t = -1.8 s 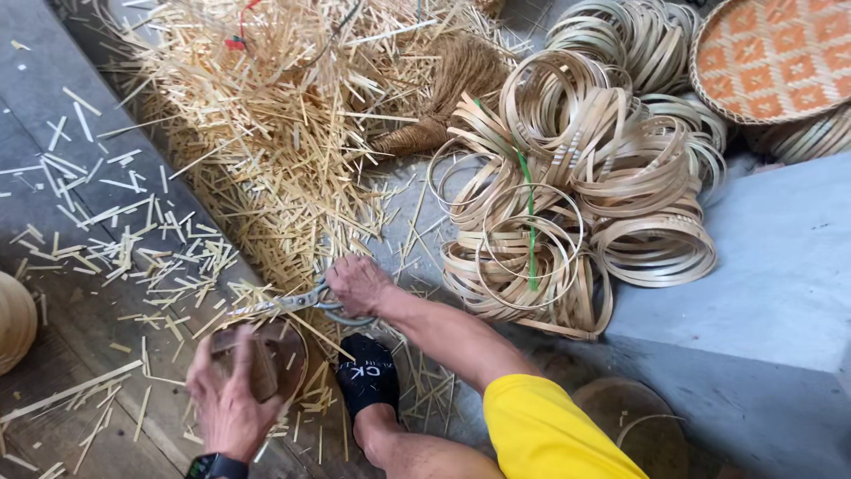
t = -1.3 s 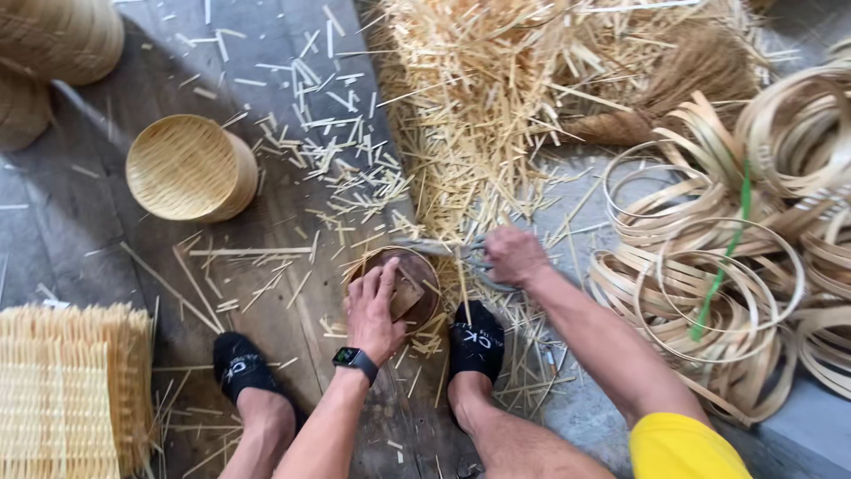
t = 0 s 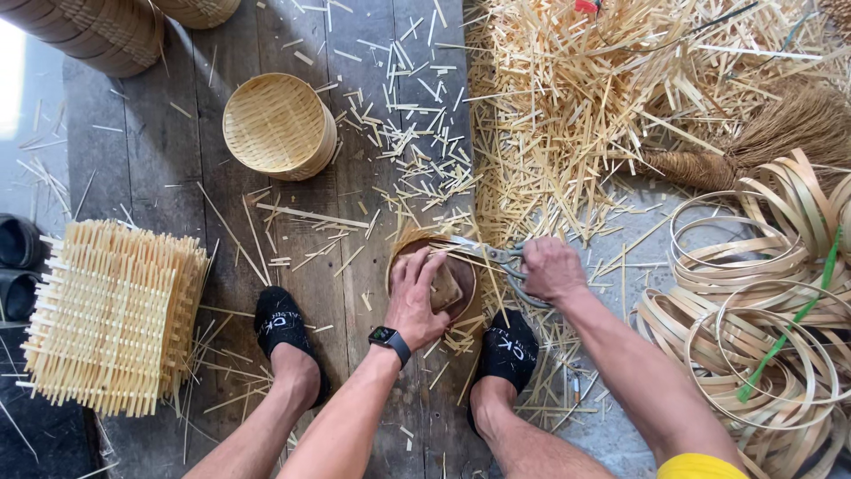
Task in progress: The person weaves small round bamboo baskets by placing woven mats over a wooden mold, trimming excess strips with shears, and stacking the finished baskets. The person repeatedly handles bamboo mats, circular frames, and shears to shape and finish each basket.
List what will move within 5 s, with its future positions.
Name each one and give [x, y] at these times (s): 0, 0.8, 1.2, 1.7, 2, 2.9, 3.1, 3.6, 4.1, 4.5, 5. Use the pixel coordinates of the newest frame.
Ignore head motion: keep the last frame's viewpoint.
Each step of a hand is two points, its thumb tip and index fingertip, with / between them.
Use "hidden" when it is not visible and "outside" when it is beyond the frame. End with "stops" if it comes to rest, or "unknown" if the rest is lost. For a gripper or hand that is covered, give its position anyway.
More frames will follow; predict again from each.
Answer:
metal shears: [497, 255] [496, 254] [503, 256] [499, 254] [505, 254] [491, 268] [537, 235] [553, 238] stops
round wooden mold with block handle: [433, 281] [431, 278] [428, 281] [435, 289] [434, 288] [433, 301] [437, 295] [452, 303] [445, 294] [445, 300] [439, 280]
small round bamboo basket: [433, 281] [431, 278] [428, 281] [435, 289] [434, 288] [433, 301] [437, 295] [450, 295] [446, 292] [445, 300] [439, 280]
left hand: [448, 311]/[437, 252] [455, 298]/[414, 248] [445, 309]/[433, 248] [438, 322]/[458, 271] [431, 322]/[459, 274] [420, 346]/[468, 305] [436, 316]/[432, 264] [443, 256]/[435, 251] [405, 272]/[400, 272] [409, 292]/[403, 288] [420, 309]/[425, 304]
right hand: [526, 261]/[535, 257] [516, 267]/[532, 252] [524, 267]/[539, 255] [508, 272]/[531, 251] [510, 276]/[536, 256] [515, 277]/[527, 269] [539, 263]/[564, 252] [479, 280]/[483, 272] [479, 295]/[486, 296] [480, 299]/[482, 299] [472, 299]/[473, 310]

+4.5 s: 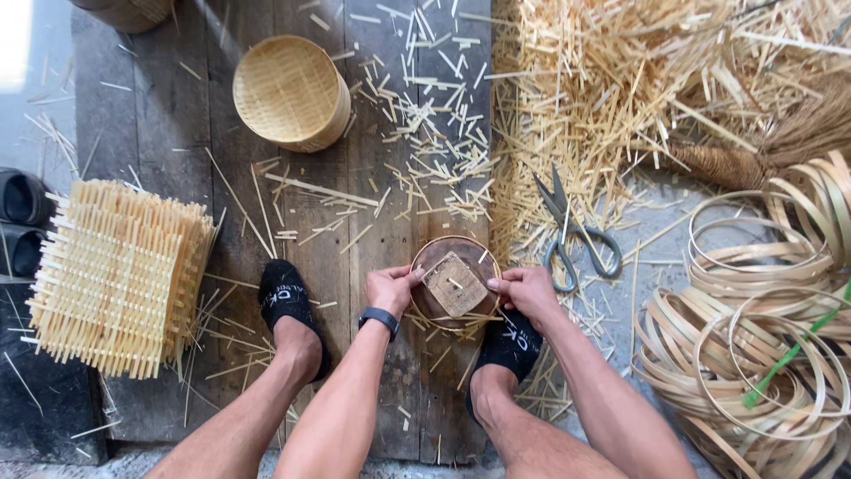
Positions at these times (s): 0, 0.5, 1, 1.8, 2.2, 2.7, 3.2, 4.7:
round wooden mold with block handle: [455, 281] [450, 260] [482, 272] [500, 303] [502, 305] [498, 306] [492, 305] [436, 268]
small round bamboo basket: [455, 281] [450, 261] [466, 258] [415, 270] [409, 215] [270, 78] [272, 88] [260, 87]
left hand: [419, 271]/[413, 267] [429, 288]/[434, 284] [457, 266]/[453, 249] [451, 299]/[442, 275] [383, 257]/[406, 243] [293, 135]/[304, 123] [307, 143]/[297, 114] [278, 145]/[286, 130]
right hand: [490, 282]/[493, 283] [482, 282]/[482, 293] [460, 298]/[490, 270] [521, 317]/[502, 309] [523, 316]/[502, 305] [520, 318]/[504, 297] [514, 317]/[501, 297] [484, 297]/[474, 297]

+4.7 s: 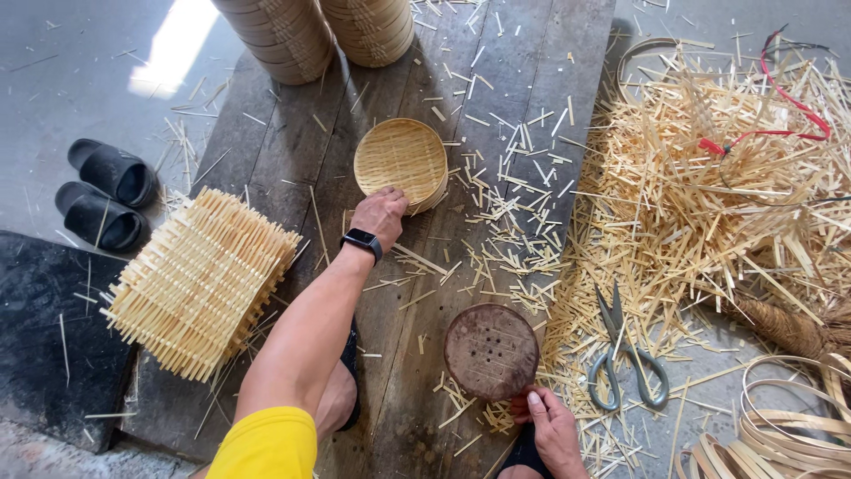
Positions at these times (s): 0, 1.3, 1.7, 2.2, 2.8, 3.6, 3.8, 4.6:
small round bamboo basket: [400, 162] [431, 168] stops
woven bamboo mat: [197, 281] [497, 357] [494, 354] [491, 348] [488, 350] [496, 344] [494, 343] [516, 359]
left hand: [396, 208]/[405, 198] [502, 411]/[507, 374] [452, 335]/[448, 321] [449, 335]/[444, 320] [454, 342]/[446, 324] [480, 390]/[521, 346] [478, 385]/[518, 346] [594, 415]/[602, 373]
right hand: [532, 394]/[521, 392] [544, 372]/[545, 362] [544, 379]/[547, 373] [545, 375]/[549, 369] [543, 366]/[550, 360] [545, 365]/[550, 359] [543, 363]/[547, 357] outside

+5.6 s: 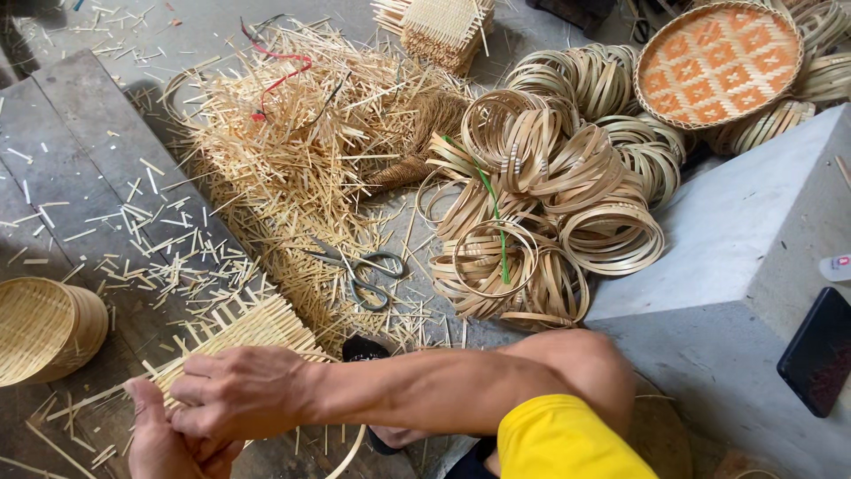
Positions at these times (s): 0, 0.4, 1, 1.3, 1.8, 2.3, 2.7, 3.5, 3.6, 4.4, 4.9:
woven bamboo mat: [246, 346] [246, 346] [246, 346] [246, 346] [246, 346] [246, 346] [246, 346] [229, 339] [229, 336] [238, 332] [256, 344]
thin bamboo ring: [290, 428] [141, 372] [220, 381] [248, 349] [278, 352] [281, 353] [286, 354] [268, 346] [271, 343] [271, 340] [280, 349]
left hand: [130, 383]/[202, 398] [52, 405]/[102, 392] [122, 369]/[128, 402] [185, 367]/[183, 366] [238, 378]/[226, 374] [242, 377]/[234, 373] [247, 380]/[237, 375] [244, 320]/[244, 313] [246, 317]/[248, 312] [247, 309]/[250, 314] [251, 313]/[257, 327]
right hand: [190, 432]/[203, 411] [220, 314]/[214, 327] [243, 306]/[253, 330] [287, 309]/[290, 302] [307, 321]/[306, 311] [309, 321]/[311, 312] [312, 324]/[313, 314] [285, 399]/[251, 349] [271, 391]/[239, 352] [249, 306]/[248, 306] [258, 297]/[274, 312]

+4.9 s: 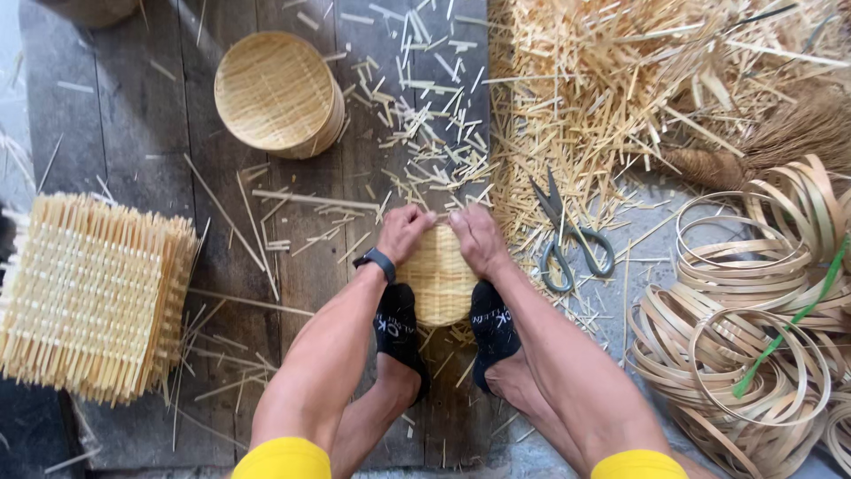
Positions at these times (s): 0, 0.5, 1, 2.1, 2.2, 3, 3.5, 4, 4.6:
metal shears: [565, 228] [565, 228] [560, 230] [545, 270] [534, 267] [527, 253] [518, 249] [508, 248] [521, 256]
round wooden mold with block handle: hidden [434, 235] [448, 275] [451, 255] [453, 259] [457, 270] [452, 267] [460, 273] [453, 279]
woven bamboo mat: [439, 273] [433, 262] [457, 284] [456, 253] [457, 255] [465, 265] [461, 264] [470, 270] [463, 276]
thin bamboo ring: [439, 271] [430, 247] [448, 276] [450, 255] [453, 259] [456, 270] [452, 267] [460, 273] [453, 279]
left hand: [432, 217]/[425, 229] [428, 287]/[430, 278] [473, 296]/[426, 251] [466, 286]/[447, 235] [476, 284]/[436, 233] [457, 302]/[470, 246] [477, 291]/[449, 237] [465, 307]/[479, 254] [457, 309]/[454, 249]
right hand: [456, 215]/[455, 234] [607, 230]/[624, 224] [563, 273]/[586, 245] [525, 294]/[552, 290] [530, 287]/[559, 272] [542, 261]/[558, 248] [539, 267]/[555, 248] [529, 262]/[546, 246] [541, 258]/[551, 253]

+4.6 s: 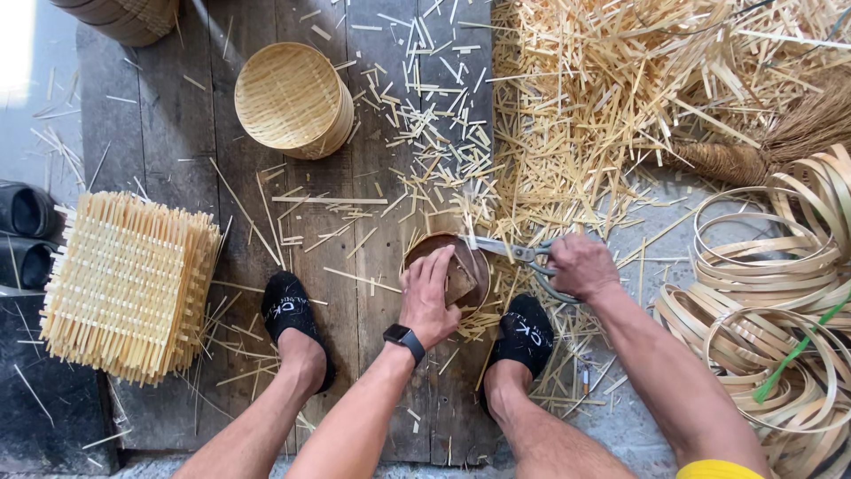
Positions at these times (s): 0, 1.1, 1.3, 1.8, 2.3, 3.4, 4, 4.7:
metal shears: [524, 254] [514, 245] [529, 245] [518, 258] [553, 260] [528, 269] [577, 242] [580, 242]
round wooden mold with block handle: [447, 275] [449, 284] [448, 285] [451, 285] [452, 278] [453, 285] [461, 281] [466, 278]
woven bamboo mat: [447, 275] [449, 284] [448, 285] [451, 285] [452, 278] [453, 285] [461, 281] [466, 278]
thin bamboo ring: [447, 275] [449, 284] [448, 285] [451, 285] [452, 278] [453, 285] [461, 279] [466, 277]
left hand: [451, 305]/[448, 246] [454, 320]/[466, 263] [453, 324]/[470, 267] [448, 323]/[479, 279] [466, 315]/[457, 255] [434, 322]/[449, 257] [454, 243]/[447, 234] [424, 253]/[418, 252]
right hand: [546, 256]/[558, 252] [528, 267]/[553, 242] [539, 266]/[565, 243] [544, 266]/[556, 260] [554, 285]/[579, 266] [555, 276]/[565, 276] [561, 276]/[591, 249] [503, 285]/[502, 284]

